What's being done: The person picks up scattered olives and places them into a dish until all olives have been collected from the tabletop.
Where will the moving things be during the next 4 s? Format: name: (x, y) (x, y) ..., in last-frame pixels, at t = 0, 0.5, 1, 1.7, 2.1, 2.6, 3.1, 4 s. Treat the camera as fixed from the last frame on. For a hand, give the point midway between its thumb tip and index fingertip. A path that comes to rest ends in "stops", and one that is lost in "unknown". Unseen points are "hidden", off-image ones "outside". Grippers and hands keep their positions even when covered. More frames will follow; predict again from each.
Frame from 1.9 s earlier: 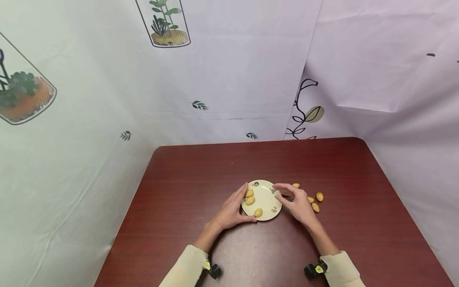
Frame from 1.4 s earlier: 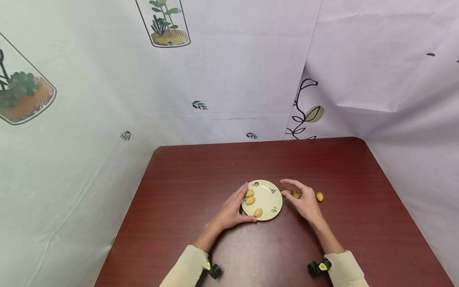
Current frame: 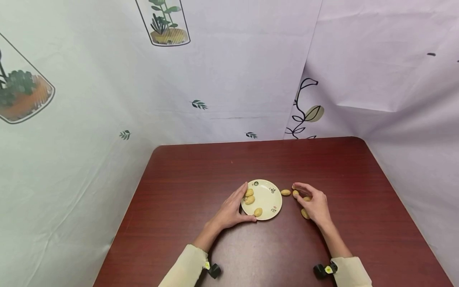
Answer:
yellow olive: (296, 193) (296, 193) (296, 194) (296, 193) (296, 193) (295, 192) (294, 190) (276, 189)
right hand: (293, 191) (294, 193) (294, 194) (294, 195) (295, 194) (294, 193) (292, 191) (272, 191)

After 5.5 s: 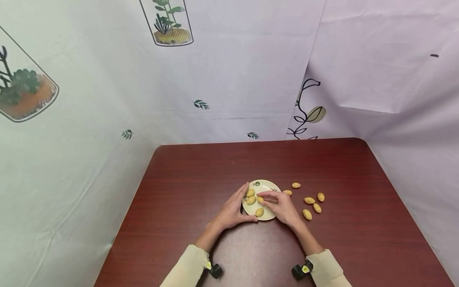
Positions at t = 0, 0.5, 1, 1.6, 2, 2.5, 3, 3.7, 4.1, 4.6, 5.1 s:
yellow olive: (260, 200) (253, 207) stops
right hand: (256, 201) (257, 204) (256, 204) (257, 204) (260, 202) (268, 200) (284, 192) (309, 188) (318, 191) (320, 194) (320, 196)

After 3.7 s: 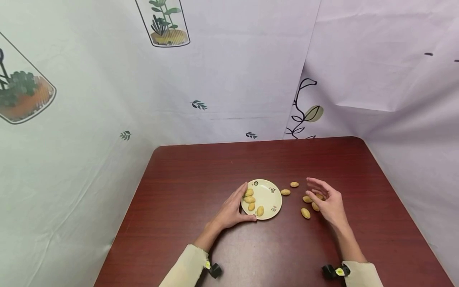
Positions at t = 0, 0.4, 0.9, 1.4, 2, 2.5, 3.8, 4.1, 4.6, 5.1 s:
yellow olive: (319, 196) (319, 196) (319, 196) (319, 195) (319, 195) (319, 193) (309, 184) (299, 183) (286, 185) (276, 188)
right hand: (307, 187) (316, 190) (318, 193) (318, 195) (318, 196) (319, 195) (308, 184) (298, 184) (284, 186) (273, 190)

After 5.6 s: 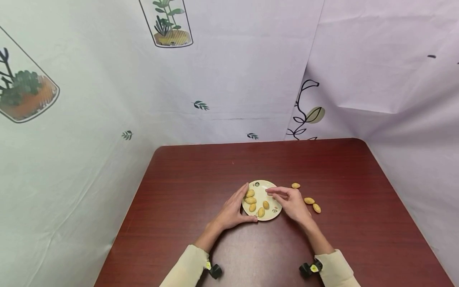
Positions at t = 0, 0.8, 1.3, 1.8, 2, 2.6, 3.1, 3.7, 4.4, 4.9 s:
yellow olive: (266, 205) (260, 197) stops
right hand: (267, 195) (260, 200) (256, 199) (253, 197) (254, 197) (260, 192) (275, 187) (297, 186) (313, 192) (309, 199)

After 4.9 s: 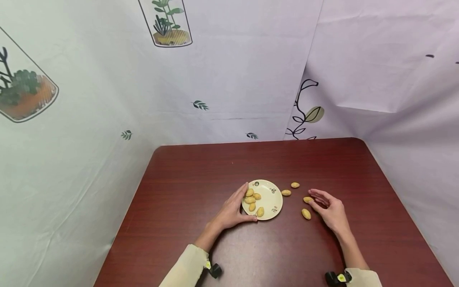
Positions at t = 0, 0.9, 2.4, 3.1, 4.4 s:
yellow olive: (308, 199) (308, 199) (306, 193) (292, 189) (267, 195)
right hand: (308, 198) (308, 201) (305, 194) (290, 191) (264, 197)

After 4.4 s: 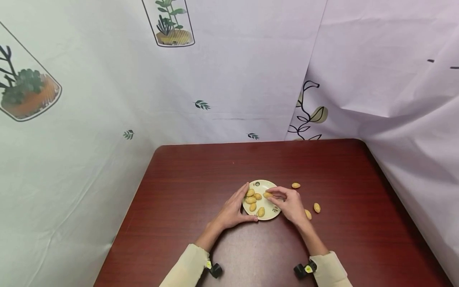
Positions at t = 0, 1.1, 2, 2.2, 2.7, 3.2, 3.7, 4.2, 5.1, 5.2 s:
yellow olive: (268, 195) (261, 201) stops
right hand: (265, 197) (258, 204) (257, 205) (257, 205) (259, 205) (258, 205) (260, 203) (269, 197) (302, 199) (304, 201)

